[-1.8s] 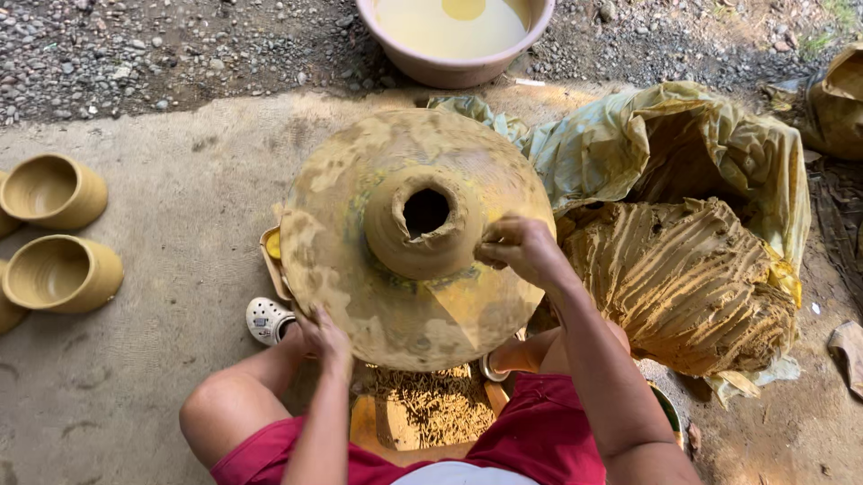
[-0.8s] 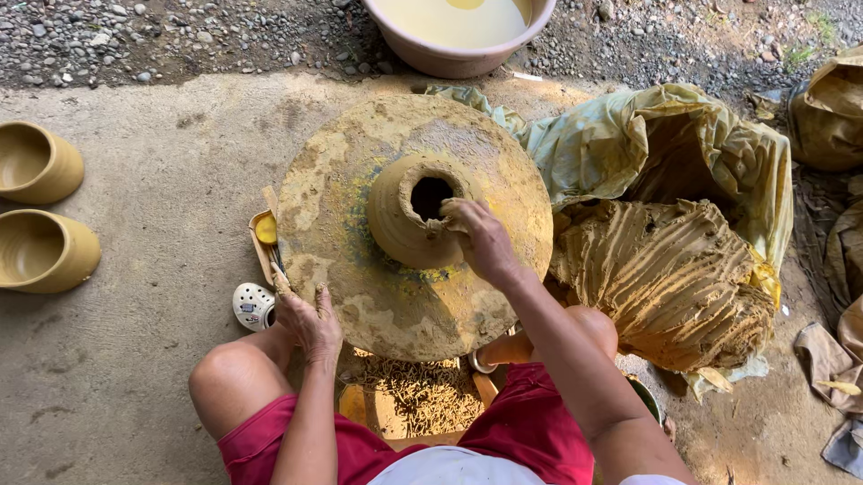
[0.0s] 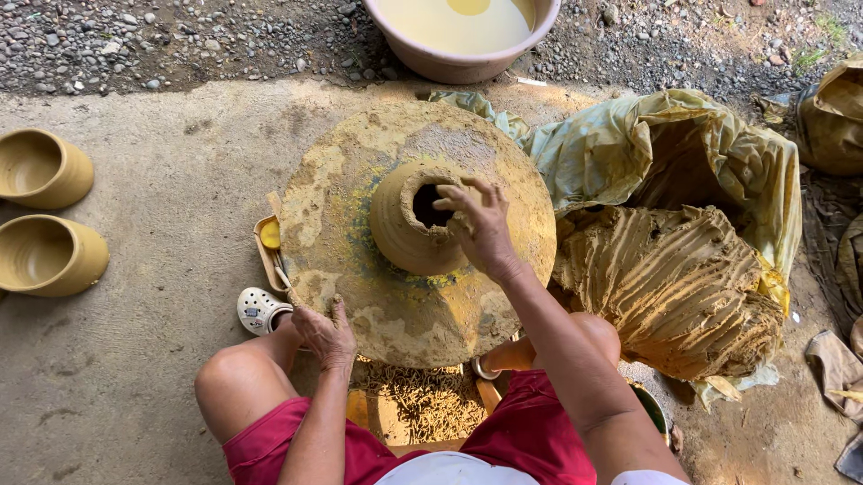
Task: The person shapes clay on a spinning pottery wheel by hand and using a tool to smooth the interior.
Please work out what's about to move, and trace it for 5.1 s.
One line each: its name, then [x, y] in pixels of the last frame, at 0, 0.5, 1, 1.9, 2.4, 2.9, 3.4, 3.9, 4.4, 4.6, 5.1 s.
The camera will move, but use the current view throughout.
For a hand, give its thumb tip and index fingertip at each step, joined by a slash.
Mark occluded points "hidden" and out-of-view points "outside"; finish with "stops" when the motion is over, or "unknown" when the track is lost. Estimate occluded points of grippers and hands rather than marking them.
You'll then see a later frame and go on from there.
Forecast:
left hand: [341, 300]/[296, 303] [344, 299]/[297, 302] [343, 300]/[298, 302] [430, 266]/[370, 224] [439, 265]/[386, 218] [432, 242]/[381, 210] [428, 203]/[400, 161] [431, 171]/[457, 139] [428, 169]/[446, 134] [430, 168]/[447, 129] [429, 167]/[453, 131]
right hand: [448, 222]/[440, 196] [431, 244]/[423, 200] [442, 234]/[433, 203] [439, 248]/[444, 229] [421, 230]/[423, 216] [450, 239]/[465, 198] [487, 257]/[514, 222] [488, 306]/[501, 268] [475, 329]/[471, 303] [492, 281]/[503, 261] [484, 312]/[492, 296]

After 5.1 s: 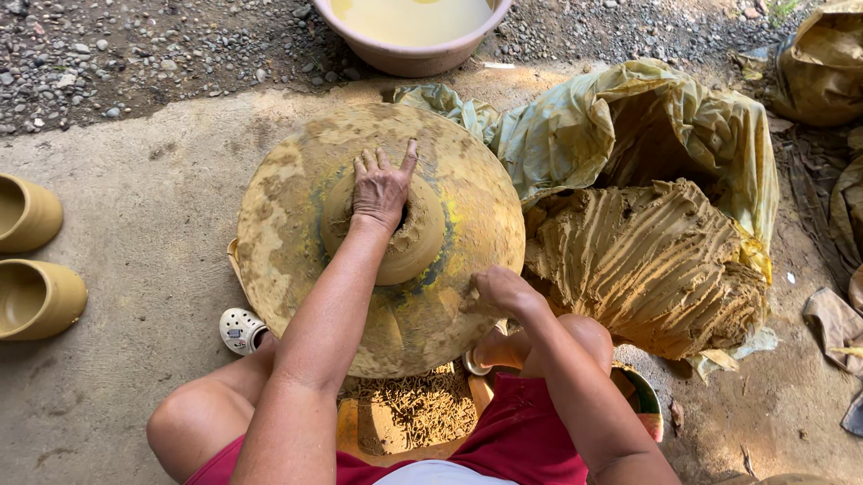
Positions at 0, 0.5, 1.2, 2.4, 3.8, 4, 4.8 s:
left hand: [390, 168]/[409, 129] [388, 169]/[407, 128] [392, 173]/[397, 122] [390, 176]/[391, 124] [393, 184]/[386, 129] [387, 169]/[396, 132] [389, 178]/[397, 128]
right hand: [461, 309]/[470, 292] [475, 265]/[490, 236] [476, 270]/[491, 247] [457, 290]/[478, 283] [459, 292]/[480, 282] [463, 277]/[485, 265] [462, 277]/[482, 263]

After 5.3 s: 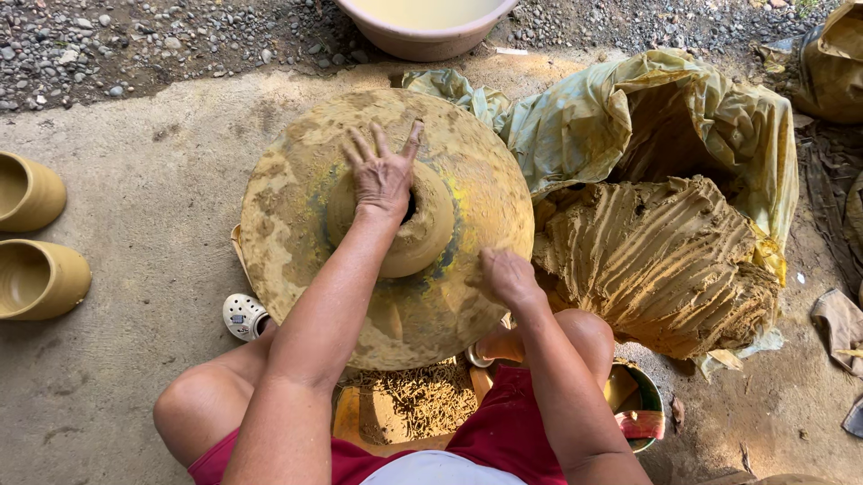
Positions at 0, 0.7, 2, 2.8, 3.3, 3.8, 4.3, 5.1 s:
left hand: [391, 166]/[406, 112] [391, 180]/[391, 113] [304, 265]/[285, 239] [300, 371]/[289, 342] [239, 240]/[209, 237] [288, 249]/[253, 248] [438, 377]/[433, 367] [448, 404]/[445, 389]
right hand: [469, 280]/[487, 262] [469, 277]/[482, 258] [591, 248]/[598, 241] [567, 350]/[571, 350] [639, 308]/[640, 289] [366, 214]/[360, 171] [422, 178]/[422, 135] [416, 174]/[415, 134]

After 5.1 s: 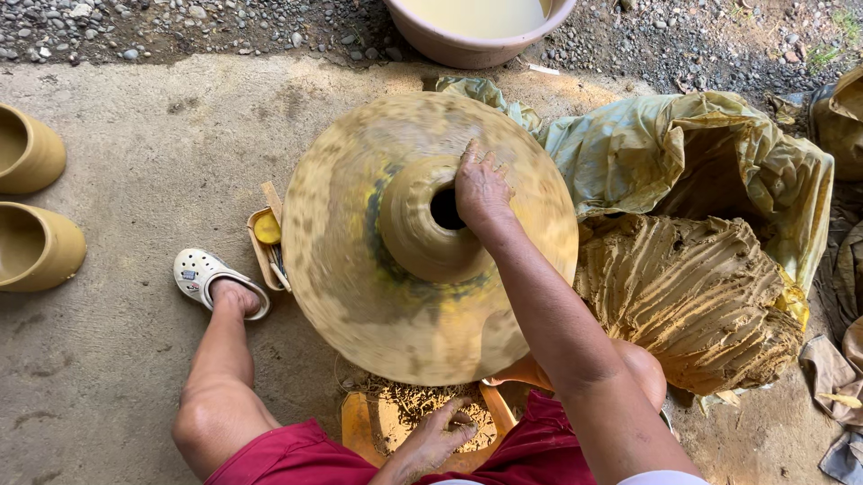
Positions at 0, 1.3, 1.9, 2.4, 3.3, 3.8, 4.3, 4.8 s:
left hand: [478, 424]/[470, 405] [313, 281]/[262, 283] [488, 417]/[479, 405] [485, 427]/[475, 403] [468, 433]/[469, 411] [355, 316]/[310, 320] [317, 262]/[291, 259] [478, 406]/[454, 391]
right hand: [472, 182]/[476, 139] [473, 179]/[477, 133] [465, 179]/[464, 128] [474, 174]/[465, 125] [464, 167]/[455, 125] stops

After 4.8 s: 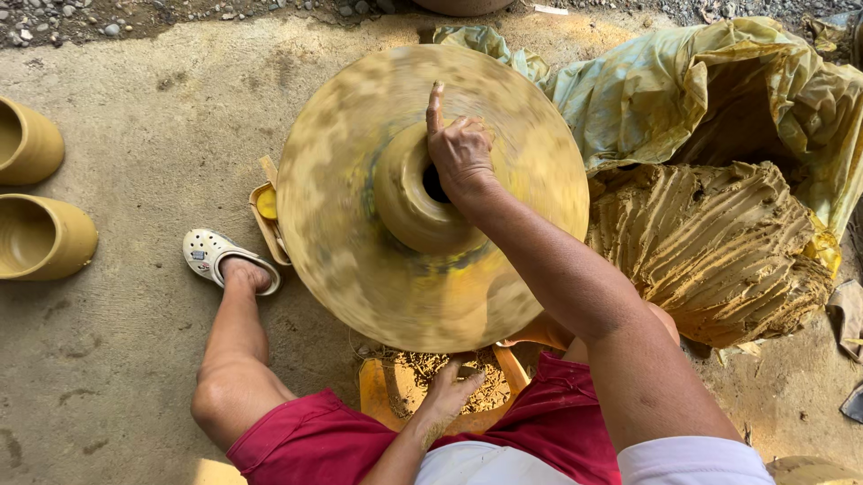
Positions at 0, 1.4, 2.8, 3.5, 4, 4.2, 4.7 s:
wet clay pot with narrow neck: [434, 189] [459, 205] stops
red patterned cloth: hidden [622, 405] outside [592, 355] [607, 367] [594, 356] [588, 354]
left hand: [484, 372]/[461, 359] [437, 387]/[430, 362] [440, 404]/[432, 374] [409, 404]/[401, 373] [413, 409]/[407, 377] stops
right hand: [459, 130]/[442, 82] [683, 256]/[722, 242] [860, 475]/outside [572, 343]/[573, 338] [603, 349]/[600, 347] [595, 341]/[588, 345] [597, 341]/[589, 330]

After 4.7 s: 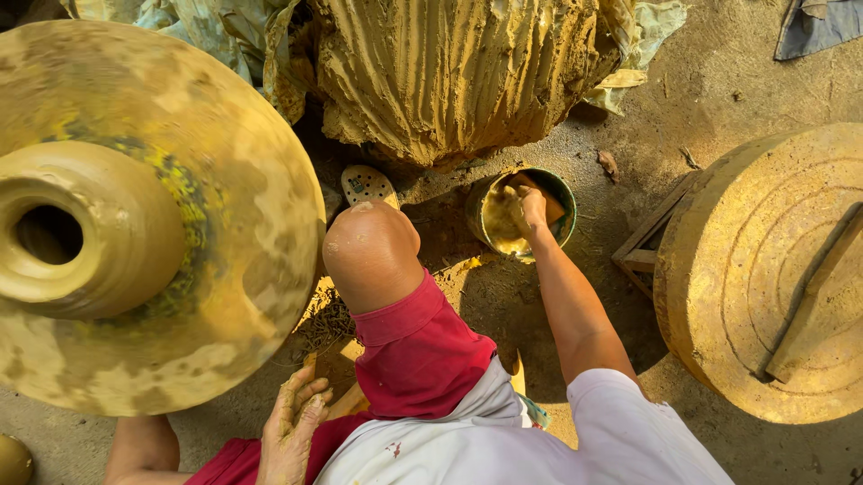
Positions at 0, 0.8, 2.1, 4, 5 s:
red patterned cloth: [507, 213] [501, 218] [671, 246] [532, 190] outside
left hand: [317, 400]/[306, 370] [320, 401]/[311, 373] [624, 216]/[642, 192] unknown
right hand: [521, 190]/[509, 183] [502, 205]/[497, 204] [601, 230]/[648, 229] [752, 115]/[783, 99] [388, 82]/[386, 68]

